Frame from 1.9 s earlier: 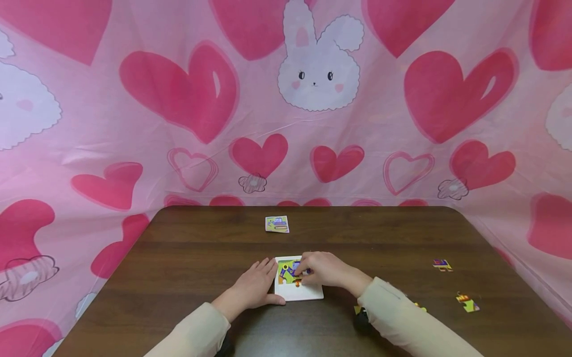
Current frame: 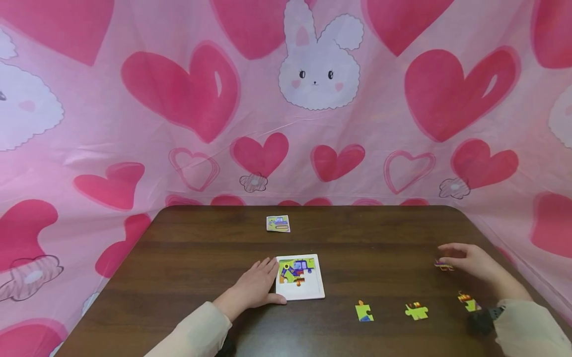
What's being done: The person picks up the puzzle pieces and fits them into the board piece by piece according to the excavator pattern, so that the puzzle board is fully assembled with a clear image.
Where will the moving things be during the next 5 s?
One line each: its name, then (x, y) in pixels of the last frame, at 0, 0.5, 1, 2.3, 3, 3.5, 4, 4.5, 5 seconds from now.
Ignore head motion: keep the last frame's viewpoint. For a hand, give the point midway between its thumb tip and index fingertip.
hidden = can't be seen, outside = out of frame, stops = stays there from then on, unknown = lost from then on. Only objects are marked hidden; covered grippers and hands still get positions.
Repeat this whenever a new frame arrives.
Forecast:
purple and red puzzle piece: (444, 266) (443, 264) (442, 265) (351, 245) (314, 269) (311, 274) stops
right hand: (443, 259) (451, 268) (453, 271) (362, 250) (322, 273) (314, 278) (310, 284) (308, 285) (321, 286)

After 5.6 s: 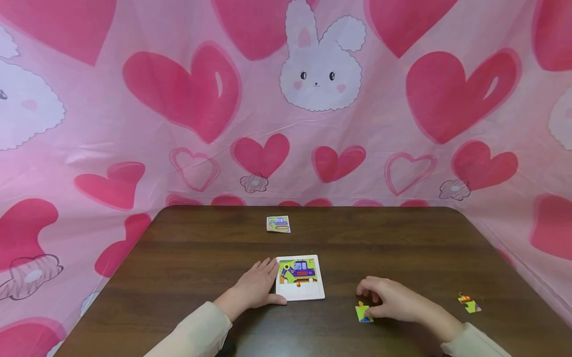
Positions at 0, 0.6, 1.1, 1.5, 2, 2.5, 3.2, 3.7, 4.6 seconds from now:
green and blue puzzle piece: (363, 312) (363, 313) (357, 305) (330, 289) (302, 286) (289, 289) stops
right hand: (362, 310) (370, 320) (365, 312) (337, 296) (308, 291) (296, 293) (291, 295) (290, 297) (294, 291)

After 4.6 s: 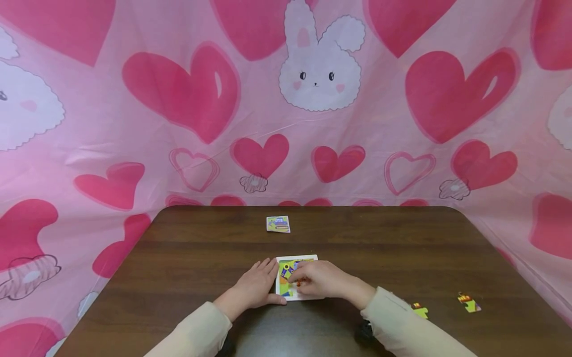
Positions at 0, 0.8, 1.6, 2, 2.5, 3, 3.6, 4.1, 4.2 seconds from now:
lime green puzzle piece with orange edge: (420, 311) (420, 311) (417, 313) (416, 311) (401, 292) (359, 275) (323, 277) (303, 286) (302, 286)
right hand: (293, 291) (369, 291) (422, 318) (423, 316) (409, 298) (366, 280) (327, 282) (308, 291) (307, 292)

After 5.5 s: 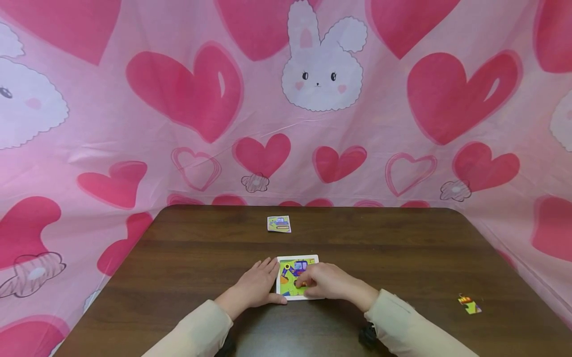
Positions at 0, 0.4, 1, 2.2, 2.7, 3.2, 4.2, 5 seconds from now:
green puzzle piece with orange track and purple corner: (469, 304) (469, 304) (469, 304) (469, 304) (469, 304) (470, 301) hidden (394, 248)
right hand: (300, 296) (300, 296) (311, 288) (443, 284) (475, 309) (480, 309) unknown

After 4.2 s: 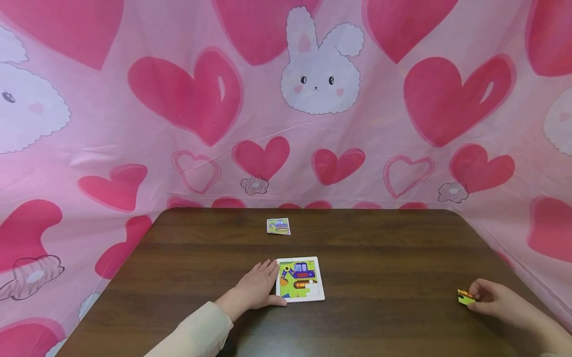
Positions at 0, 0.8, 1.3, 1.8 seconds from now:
green puzzle piece with orange track and purple corner: hidden (392, 249) (342, 257) (320, 283)

